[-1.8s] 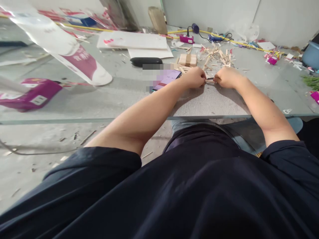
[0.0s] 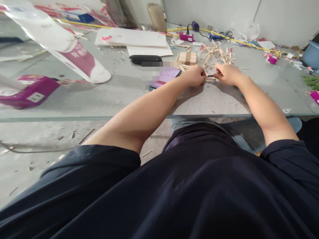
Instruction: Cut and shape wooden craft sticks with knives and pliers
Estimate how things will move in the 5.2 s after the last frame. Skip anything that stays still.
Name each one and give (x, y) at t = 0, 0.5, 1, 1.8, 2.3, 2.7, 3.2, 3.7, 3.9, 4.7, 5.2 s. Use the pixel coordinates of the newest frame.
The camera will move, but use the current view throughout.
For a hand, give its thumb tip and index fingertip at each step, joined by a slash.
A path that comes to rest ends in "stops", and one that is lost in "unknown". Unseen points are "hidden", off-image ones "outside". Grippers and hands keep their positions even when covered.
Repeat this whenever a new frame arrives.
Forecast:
wooden craft stick: (210, 79) (223, 74) (227, 74) (226, 75) (212, 82) (210, 101) (211, 97) (214, 92) (214, 88) (210, 85) (207, 75)
small dark knife blade: (211, 76) hidden hidden hidden (215, 62) stops
left hand: (204, 81)/(204, 82) (217, 70)/(218, 72) (223, 70)/(217, 69) (221, 72)/(216, 74) (207, 80)/(207, 84) (205, 98)/(205, 97) (204, 97)/(204, 97) (206, 92)/(207, 91) (209, 90)/(208, 89) (202, 86)/(203, 85) (201, 76)/(203, 76)
right hand: (214, 74)/(215, 74) (223, 53)/(223, 59) (218, 60)/(221, 64) (215, 62)/(223, 65) (216, 63)/(221, 65) (215, 62)/(222, 68) stops

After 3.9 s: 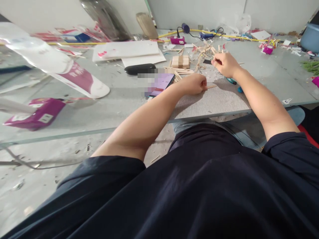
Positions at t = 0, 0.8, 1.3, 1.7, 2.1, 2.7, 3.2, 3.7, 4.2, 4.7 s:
wooden craft stick: (210, 87) (205, 84) (202, 74) (200, 77) (198, 83) stops
small dark knife blade: (208, 62) (208, 62) (208, 61) (206, 63) (200, 74) (199, 78) stops
left hand: (205, 89)/(204, 88) (198, 86)/(199, 85) (196, 76)/(197, 76) (193, 78)/(192, 81) (190, 84)/(192, 85) (191, 85)/(193, 85) (191, 85)/(193, 86) (190, 85)/(193, 86) (190, 85)/(194, 85) (190, 86)/(192, 88)
right hand: (205, 60)/(217, 66) (205, 60)/(217, 66) (206, 59)/(217, 66) (208, 62)/(212, 68) (205, 73)/(206, 76) (203, 78)/(205, 78) stops

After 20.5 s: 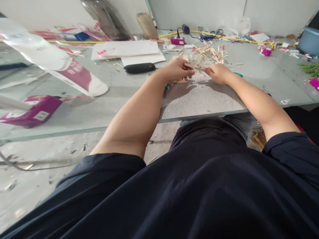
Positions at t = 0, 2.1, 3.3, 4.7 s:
wooden craft stick: (196, 67) hidden (198, 61) (198, 64)
right hand: (203, 69)/(208, 76) (197, 67)/(208, 76) (200, 64)/(211, 76) (203, 69)/(211, 77)

